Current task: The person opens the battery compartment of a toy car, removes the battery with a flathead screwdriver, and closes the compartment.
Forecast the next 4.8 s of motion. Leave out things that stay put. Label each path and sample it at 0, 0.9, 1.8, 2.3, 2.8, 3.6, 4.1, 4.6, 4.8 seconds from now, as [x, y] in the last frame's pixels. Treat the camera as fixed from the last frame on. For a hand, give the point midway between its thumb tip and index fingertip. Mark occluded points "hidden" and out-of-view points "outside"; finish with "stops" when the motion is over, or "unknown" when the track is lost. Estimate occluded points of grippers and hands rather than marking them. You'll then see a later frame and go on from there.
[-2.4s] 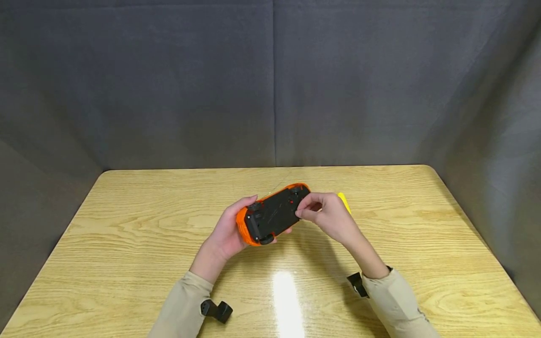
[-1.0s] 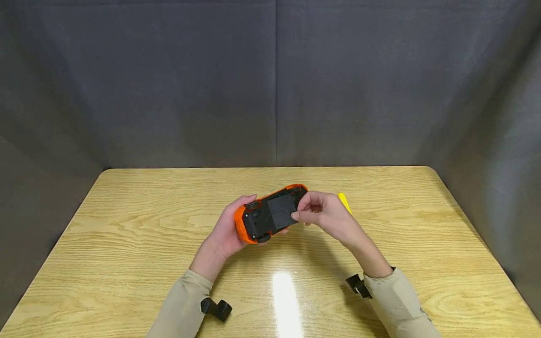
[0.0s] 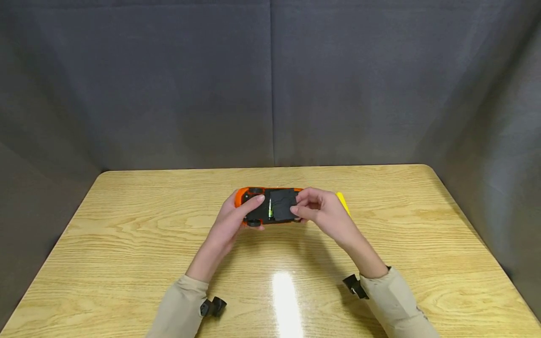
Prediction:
orange toy car: [270, 206] [261, 193] [253, 189] [247, 188] stops
black battery cover: [284, 205] [322, 180] [326, 178] [320, 191] [312, 210] [311, 209] [311, 206] [304, 221] [303, 223]
left hand: [262, 194] [240, 179] [232, 175] [227, 174] [224, 176] stops
right hand: [293, 206] [327, 181] [332, 179] [326, 183] [315, 197] [313, 196] [314, 193] [306, 207] [304, 210]

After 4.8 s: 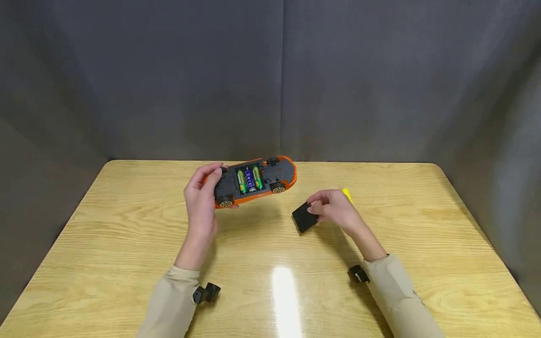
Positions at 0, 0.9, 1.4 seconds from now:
right hand: [307, 205] [310, 216] [334, 192]

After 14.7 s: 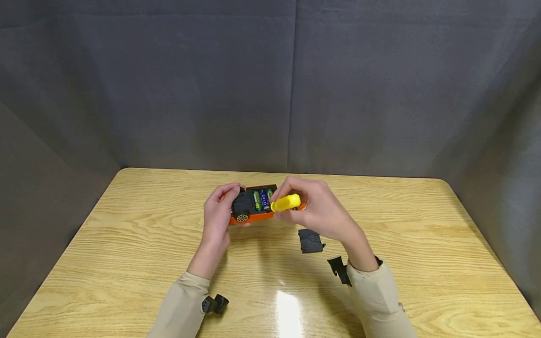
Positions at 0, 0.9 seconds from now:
yellow-handled flathead screwdriver: [283, 204] [306, 167]
right hand: [278, 207] [299, 170]

